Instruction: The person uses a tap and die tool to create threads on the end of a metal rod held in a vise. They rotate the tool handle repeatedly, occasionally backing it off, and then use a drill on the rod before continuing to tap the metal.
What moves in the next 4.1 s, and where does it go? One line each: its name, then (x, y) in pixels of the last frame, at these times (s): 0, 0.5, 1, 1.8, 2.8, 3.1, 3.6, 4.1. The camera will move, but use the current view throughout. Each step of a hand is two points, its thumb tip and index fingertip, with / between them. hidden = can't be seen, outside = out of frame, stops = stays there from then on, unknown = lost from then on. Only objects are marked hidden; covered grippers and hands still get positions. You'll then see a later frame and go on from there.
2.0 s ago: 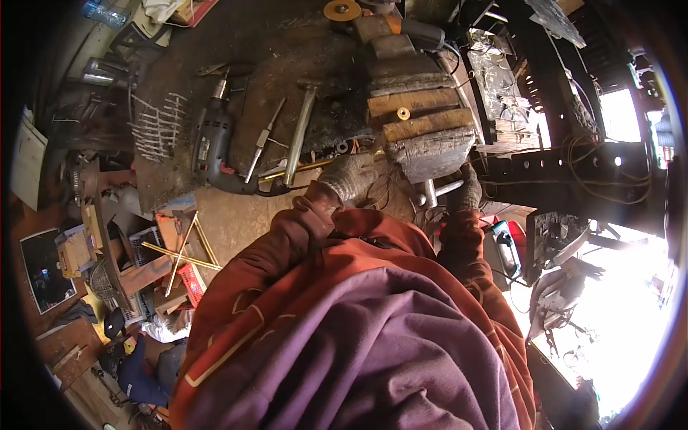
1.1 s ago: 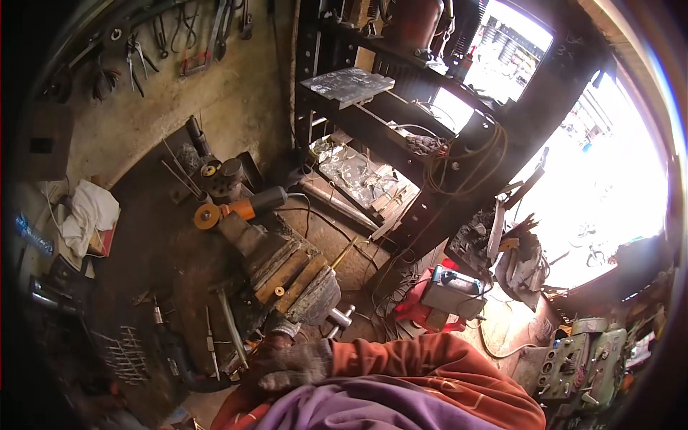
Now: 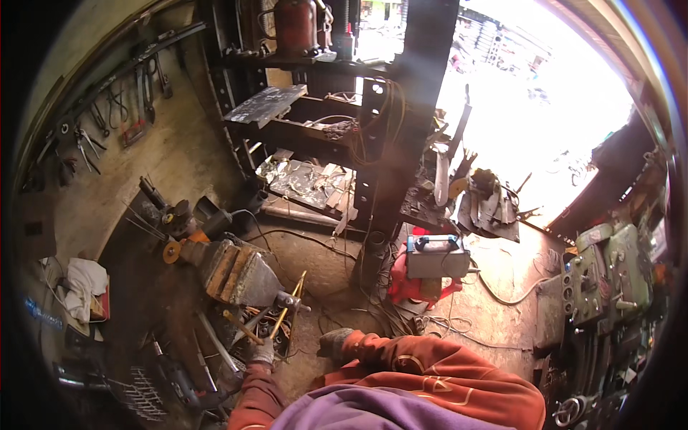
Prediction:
brass rod frame: (284, 314) (315, 347) (312, 370) (326, 353) (292, 327) (293, 309) (288, 300) (285, 289)
steel vise handle: (294, 302) (294, 302) (294, 302) (294, 302) (320, 292) (315, 260) (229, 321) (262, 329)
left hand: (265, 337)/(261, 342) (293, 373)/(291, 374) (299, 363)/(294, 360) (310, 386)/(300, 373) (293, 327)/(295, 335) (292, 314)/(293, 319) (288, 303)/(291, 307) (289, 300)/(281, 297)
right hand: (318, 354)/(326, 349) (292, 367)/(292, 350) (308, 348)/(311, 353) (334, 312)/(331, 329) (318, 289)/(314, 303) (329, 231)/(321, 235) (277, 335)/(266, 318) (282, 365)/(270, 358)

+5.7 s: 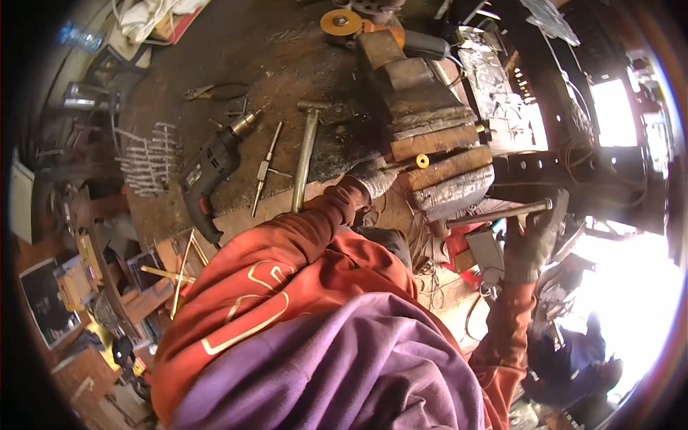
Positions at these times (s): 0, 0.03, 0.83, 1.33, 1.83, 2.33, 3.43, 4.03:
brass rod frame: (400, 164) (396, 166) (328, 199) (364, 188) stops
steel vise handle: (497, 214) (495, 212) (458, 217) (443, 219) (448, 219) stops
steel tap wrench: (263, 170) (263, 170) (263, 170) (263, 170) (265, 162) (326, 109) (462, 126) (447, 154)
left hand: (395, 173)/(390, 173) (395, 173)/(390, 173) (388, 183)/(382, 179) (365, 194)/(357, 182) (268, 158)/(261, 159) (341, 110)/(339, 96) (443, 149)/(473, 107) (419, 159)/(430, 130)
right hand: (511, 209)/(546, 186) (518, 209)/(557, 186) (463, 207)/(450, 195) (437, 204)/(427, 188) (458, 224)/(465, 201) (485, 238)/(498, 217) (485, 131)/(481, 100) (456, 155)/(448, 161)

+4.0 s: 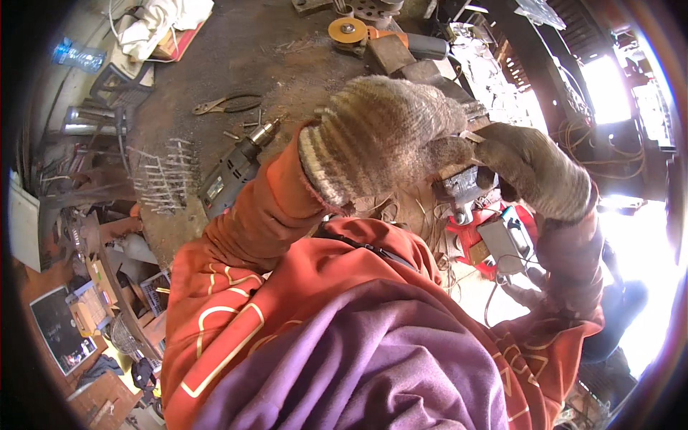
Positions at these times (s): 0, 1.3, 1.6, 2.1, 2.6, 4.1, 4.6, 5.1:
steel tap wrench: (469, 138) hidden (272, 189) (279, 240) (299, 326) hidden hidden hidden
corded electric drill: (230, 174) (235, 176) (208, 189) (375, 281) (547, 317) (619, 160) (587, 130) (573, 112)
left hand: (439, 148)/(444, 121) (252, 187)/(230, 153) (232, 188)/(203, 167) (327, 335)/(373, 220) (521, 361)/(555, 321) (537, 197)/(580, 141) (521, 183)/(558, 126) (509, 174)/(537, 109)
right hand: (470, 140)/(461, 147) (289, 189)/(285, 175) (269, 209)/(267, 187) (375, 290)/(343, 266) (501, 344)/(501, 321) (635, 261)/(657, 202) (620, 165)/(623, 114) (638, 153)/(626, 93)

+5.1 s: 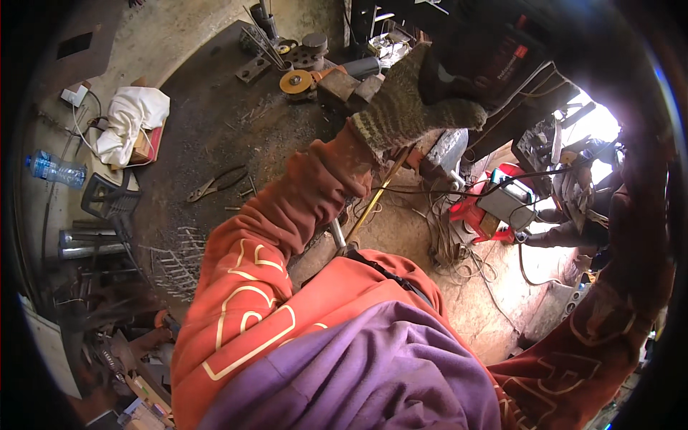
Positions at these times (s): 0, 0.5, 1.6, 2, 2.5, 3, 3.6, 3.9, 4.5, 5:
steel tap wrench: hidden hidden (284, 238) (289, 213) (438, 105) (420, 102) (413, 98) (419, 101) (416, 129) (417, 114)
corded electric drill: (495, 52) (461, 48) (262, 296) (262, 279) (256, 253) (265, 230) stops
left hand: (474, 120)/(471, 65) (461, 106)/(455, 51) (212, 269)/(225, 260) (249, 243)/(250, 246) (247, 226)/(232, 242) (407, 109)/(382, 107) (408, 70)/(396, 78) (409, 67)/(392, 57) (448, 156)/(434, 124) (424, 124)/(410, 125)
right hand: (548, 43)/(524, 12) (545, 62)/(545, 11) (301, 228)/(288, 220) (298, 202)/(300, 193) (446, 118)/(442, 116) (435, 130)/(406, 117) (444, 152)/(421, 132) (428, 98)/(426, 100) (396, 126)/(373, 106) (434, 125)/(416, 127)

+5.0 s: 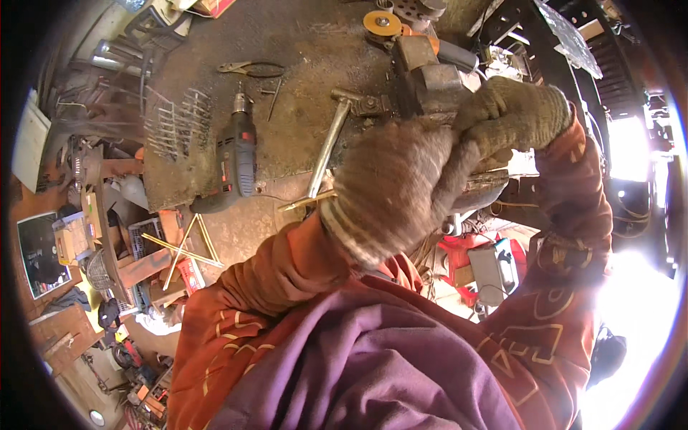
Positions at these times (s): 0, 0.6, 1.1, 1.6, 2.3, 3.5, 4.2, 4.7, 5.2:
steel tap wrench: (456, 134) (484, 161) (474, 183) (460, 135) (482, 143) (475, 151) hidden hidden hidden
left hand: (465, 153)/(453, 142) (513, 127)/(507, 133) (473, 220)/(482, 138) (435, 180)/(456, 148) (515, 121)/(515, 112) (456, 103)/(456, 100) (447, 138)/(445, 110) (431, 154)/(428, 133) (439, 123)/(442, 107)
right hand: (478, 163)/(462, 150) (489, 149)/(466, 167) (436, 125)/(431, 83) (462, 150)/(457, 136) (480, 135)/(461, 154) (485, 147)/(486, 136) (502, 150)/(509, 124) (458, 94)/(446, 76) (479, 127)/(462, 116)

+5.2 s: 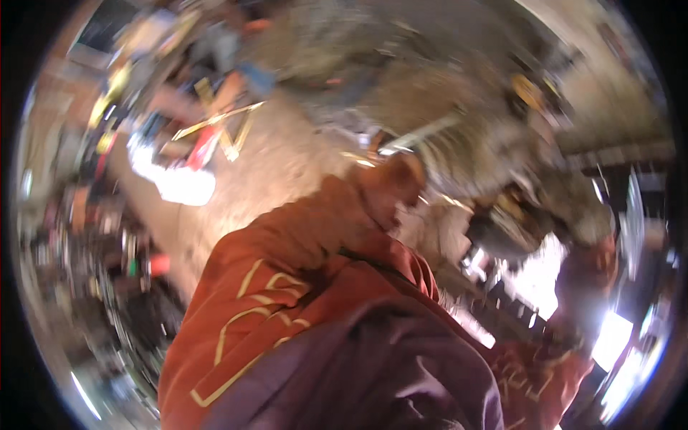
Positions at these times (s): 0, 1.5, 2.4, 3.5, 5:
left hand: (527, 161)/(532, 157) (580, 151)/(579, 144) (586, 158)/(581, 155) (553, 164)/(550, 144) (565, 136)/(560, 129)
right hand: (542, 195)/(535, 180) (512, 202)/(566, 168) (530, 156)/(584, 124) (548, 152)/(580, 128) (542, 172)/(565, 139)

